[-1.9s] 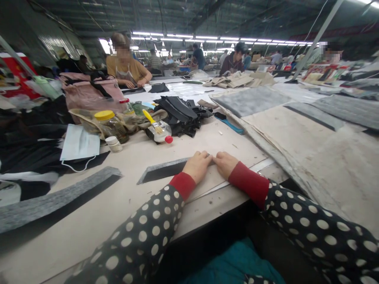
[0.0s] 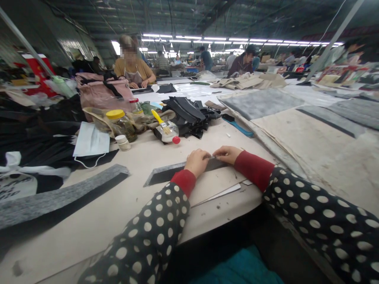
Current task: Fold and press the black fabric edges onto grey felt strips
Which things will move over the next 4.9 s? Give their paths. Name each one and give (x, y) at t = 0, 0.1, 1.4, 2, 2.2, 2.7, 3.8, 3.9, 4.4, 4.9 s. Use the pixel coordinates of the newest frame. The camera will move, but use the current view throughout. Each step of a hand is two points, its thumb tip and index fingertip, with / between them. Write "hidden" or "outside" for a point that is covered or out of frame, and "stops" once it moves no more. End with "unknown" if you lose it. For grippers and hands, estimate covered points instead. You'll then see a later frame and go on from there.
left hand: (207, 159)/(211, 157) (207, 159)/(211, 157) (208, 157)/(209, 155) (214, 166)/(213, 160) (213, 167)/(215, 161) (212, 167)/(209, 160) (207, 159)/(210, 159) (206, 159)/(211, 159) (206, 161)/(210, 163) (209, 163)/(209, 162)
right hand: (218, 158)/(213, 156) (218, 159)/(213, 156) (224, 165)/(220, 161) (224, 166)/(220, 162) (224, 166)/(219, 161) (217, 161)/(215, 159) (217, 159)/(214, 160) (218, 159)/(215, 160) (217, 162)/(215, 163) (218, 164)/(215, 158)

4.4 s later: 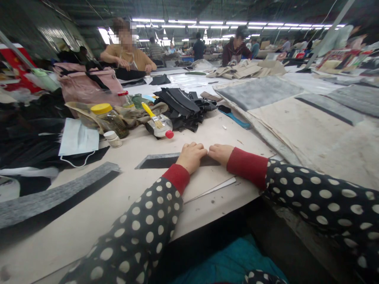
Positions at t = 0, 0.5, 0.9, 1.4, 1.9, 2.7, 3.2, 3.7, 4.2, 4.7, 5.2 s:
black fabric strip with grey felt edge: (174, 160) (173, 160) (167, 164) (197, 167) (199, 166) (198, 167) (200, 167) (202, 167) (189, 174) stops
left hand: (200, 155)/(205, 157) (203, 157)/(204, 157) (203, 159)/(201, 154) (202, 156)/(200, 156) (204, 155)/(202, 154) (198, 158)/(203, 157) (197, 158)/(203, 159) (204, 164)/(201, 161) (199, 154)/(202, 159) (198, 154)/(199, 159) (203, 156)/(204, 158)
right hand: (212, 156)/(210, 157) (213, 158)/(210, 152) (213, 159)/(213, 157) (207, 159)/(204, 154) (208, 157)/(206, 155) (214, 156)/(207, 154) (213, 158)/(206, 159) (212, 160)/(214, 154) (205, 160)/(206, 157) (206, 155)/(205, 157) (205, 159)/(204, 161)

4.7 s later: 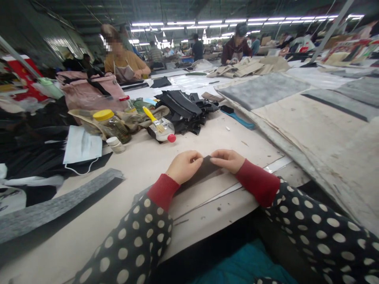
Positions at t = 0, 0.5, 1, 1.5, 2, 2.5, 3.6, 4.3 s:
black fabric strip with grey felt edge: (191, 180) (194, 180) (203, 176) (203, 176) (203, 175) (201, 177) (203, 171) (202, 173)
right hand: (211, 160)/(209, 161) (209, 164)/(208, 166) (209, 166)/(207, 165) (208, 165)/(206, 163) (208, 164)/(207, 161) (208, 166)/(209, 164) (218, 158)/(213, 152) (212, 163)/(207, 161)

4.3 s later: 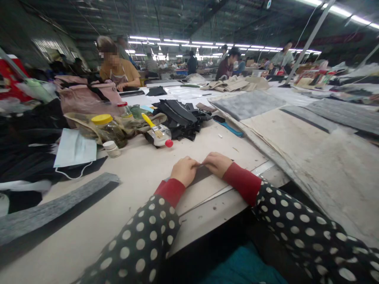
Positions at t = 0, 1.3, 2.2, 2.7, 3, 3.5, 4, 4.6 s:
black fabric strip with grey felt edge: (198, 176) (191, 177) (185, 181) (181, 181) (180, 183) (183, 183) (193, 179) (203, 207)
left hand: (195, 167)/(200, 166) (181, 174)/(189, 174) (168, 178)/(176, 176) (164, 180)/(172, 174) (163, 181)/(172, 178) (170, 186)/(171, 183) (167, 188)/(170, 174) (164, 181)/(166, 165)
right hand: (207, 166)/(203, 165) (200, 174)/(193, 173) (190, 176)/(181, 175) (183, 178)/(180, 177) (183, 179)/(174, 178) (184, 179)/(182, 181) (218, 170)/(216, 169) (182, 181)/(179, 170)

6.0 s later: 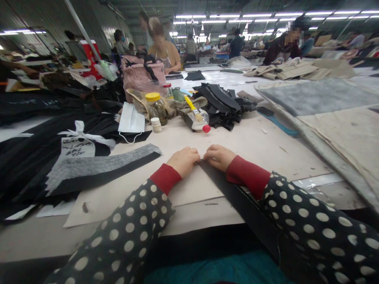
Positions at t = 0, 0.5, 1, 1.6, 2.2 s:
left hand: (193, 161)/(200, 164) (205, 164)/(201, 161) (206, 165)/(204, 163) (206, 163)/(209, 162) (204, 164)/(201, 166)
right hand: (209, 160)/(203, 161) (211, 161)/(204, 160) (215, 157)/(210, 157) (218, 158)/(210, 160) (215, 158)/(211, 162)

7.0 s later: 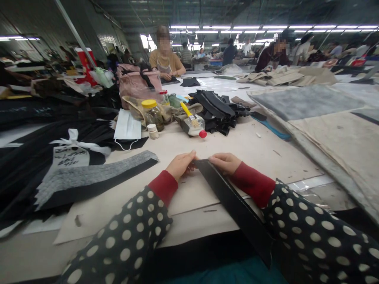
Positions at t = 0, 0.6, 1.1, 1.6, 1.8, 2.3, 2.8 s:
black fabric strip with grey felt edge: (232, 202) (222, 202) (229, 198) (192, 156) (191, 153) (197, 158) (210, 165)
left hand: (197, 152)/(199, 164) (193, 152)/(191, 159) (201, 156)/(199, 161) (159, 137)/(161, 140) (158, 138)/(159, 140) (177, 151)/(177, 154) (215, 154)/(213, 159)
right hand: (208, 158)/(210, 167) (206, 161)/(210, 167) (202, 169)/(206, 172) (219, 161)/(220, 160) (222, 157)/(219, 152) (222, 152)/(219, 152) (217, 158)/(216, 157)

